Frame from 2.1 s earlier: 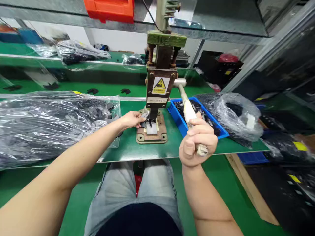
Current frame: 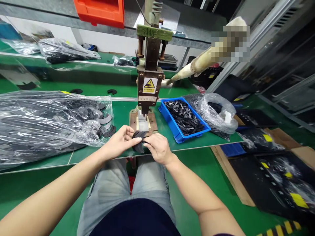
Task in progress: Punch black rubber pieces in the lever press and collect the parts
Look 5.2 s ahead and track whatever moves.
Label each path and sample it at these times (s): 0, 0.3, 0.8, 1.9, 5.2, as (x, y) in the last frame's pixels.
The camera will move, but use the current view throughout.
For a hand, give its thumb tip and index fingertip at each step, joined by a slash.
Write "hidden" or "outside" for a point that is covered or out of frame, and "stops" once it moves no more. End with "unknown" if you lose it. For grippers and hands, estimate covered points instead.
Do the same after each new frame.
joined black rubber crescents: (139, 141) (148, 146) hidden hidden hidden
left hand: (142, 139)/(135, 137) (145, 147)/(141, 147) (139, 147)/(134, 152) (139, 150)/(135, 152) (138, 121)/(141, 120)
right hand: (144, 145)/(142, 142) (155, 142)/(151, 142) (171, 88)/(169, 85) (182, 123)/(183, 122) unknown

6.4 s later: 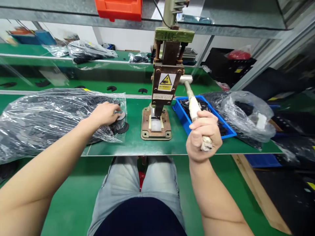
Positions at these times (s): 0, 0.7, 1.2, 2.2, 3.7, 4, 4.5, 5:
black rubber crescent piece: hidden (124, 117) (127, 129) (148, 118) (156, 117) stops
black rubber crescent piece: hidden hidden hidden hidden hidden (123, 117) (122, 114) (134, 118)
left hand: (121, 115)/(121, 112) (122, 118)/(122, 115) (126, 135)/(127, 129) (150, 119)/(144, 116) (125, 110)/(126, 109) (123, 122)/(123, 116) (121, 119)/(120, 115) (134, 120)/(133, 118)

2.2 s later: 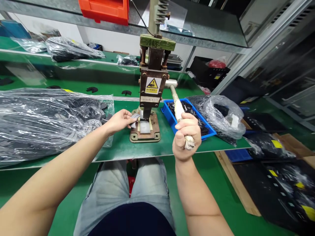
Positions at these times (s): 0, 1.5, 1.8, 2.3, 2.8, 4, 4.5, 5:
tape-wrapped press lever: (179, 111) (180, 112) (180, 111) (179, 111) (179, 111) (179, 110) (208, 74) (218, 55)
small black clip: (145, 120) (145, 120) (145, 120) (145, 120) (145, 120) (145, 120) (143, 119) (135, 140)
black rubber crescent piece: (135, 119) (143, 118) (143, 118) (143, 118) (143, 118) (143, 118) (140, 118) (131, 138)
black rubber crescent piece: hidden hidden (111, 119) (109, 117) (122, 120) (138, 119) (137, 120) (130, 135)
left hand: (139, 120)/(132, 118) (112, 112)/(113, 110) (110, 124)/(110, 118) (108, 121)/(107, 117) (122, 122)/(121, 120) (143, 119)/(137, 120) (142, 117)/(137, 120) (135, 135)/(128, 139)
right hand: (178, 132)/(178, 134) (178, 132)/(180, 134) (177, 132)/(179, 134) (177, 132)/(179, 134) (178, 132)/(179, 134) (178, 131)/(179, 133) (211, 91)/(216, 66) (140, 142)/(138, 136)

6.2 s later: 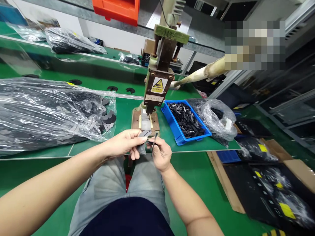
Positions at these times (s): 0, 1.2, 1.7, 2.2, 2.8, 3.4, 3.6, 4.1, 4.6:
black rubber crescent piece: (154, 144) (152, 142) (168, 131) hidden hidden hidden hidden hidden hidden
black rubber crescent piece: (143, 141) (144, 140) (161, 133) hidden hidden hidden hidden hidden hidden
small black clip: hidden hidden hidden hidden hidden hidden (191, 120) (152, 153) (145, 156)
left hand: (150, 139)/(143, 144) (147, 138)/(141, 134) (142, 141)/(136, 147) (140, 147)/(135, 151) (141, 151)/(136, 153) (141, 151)/(136, 153) (141, 150)/(136, 153) (148, 156)/(155, 149) (142, 160)/(145, 156)
right hand: (154, 147)/(149, 143) (150, 145)/(147, 141) (168, 131)/(164, 131) (177, 88)/(176, 85) (183, 128)/(182, 124) (182, 127)/(182, 125) (189, 122)/(188, 121) (150, 157)/(151, 158) (147, 159)/(146, 159)

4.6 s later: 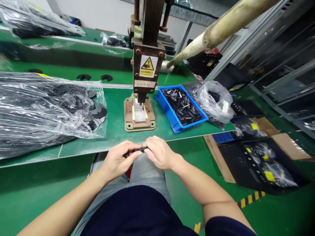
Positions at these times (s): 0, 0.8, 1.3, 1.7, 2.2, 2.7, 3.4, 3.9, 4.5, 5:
tape-wrapped press lever: (219, 31) (219, 31) (222, 36) (179, 94) (181, 93) stops
small black clip: (140, 149) (133, 114) (140, 106) stops
black rubber crescent piece: hidden hidden hidden hidden (103, 111) (119, 112) (131, 104) (135, 107) stops
left hand: (139, 152)/(142, 148) (128, 116)/(129, 114) (135, 109)/(139, 109) (134, 109)/(137, 108) (106, 117)/(101, 109) (115, 114)/(116, 114) (136, 104)/(127, 106) (141, 107)/(132, 107) (142, 108)/(133, 107) (142, 108)/(134, 106)
right hand: (144, 150)/(143, 151) (186, 89)/(188, 72) (235, 33)/(200, 44) (177, 111)/(175, 119) (177, 113)/(175, 115) stops

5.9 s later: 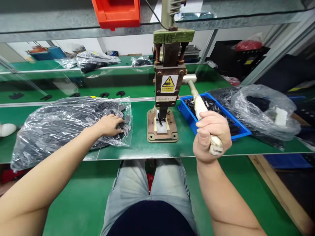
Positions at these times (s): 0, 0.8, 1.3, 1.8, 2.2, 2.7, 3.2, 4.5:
black rubber crescent piece: (122, 125) (148, 125) (140, 129) (139, 130) (139, 124) (145, 125) (153, 121) (154, 120)
left hand: (123, 131)/(124, 124) (144, 122)/(142, 125) (140, 127)/(141, 127) (141, 135)/(138, 127) (137, 127)/(137, 121) (146, 125)/(144, 127) (157, 120)/(151, 122) (159, 120)/(153, 120)

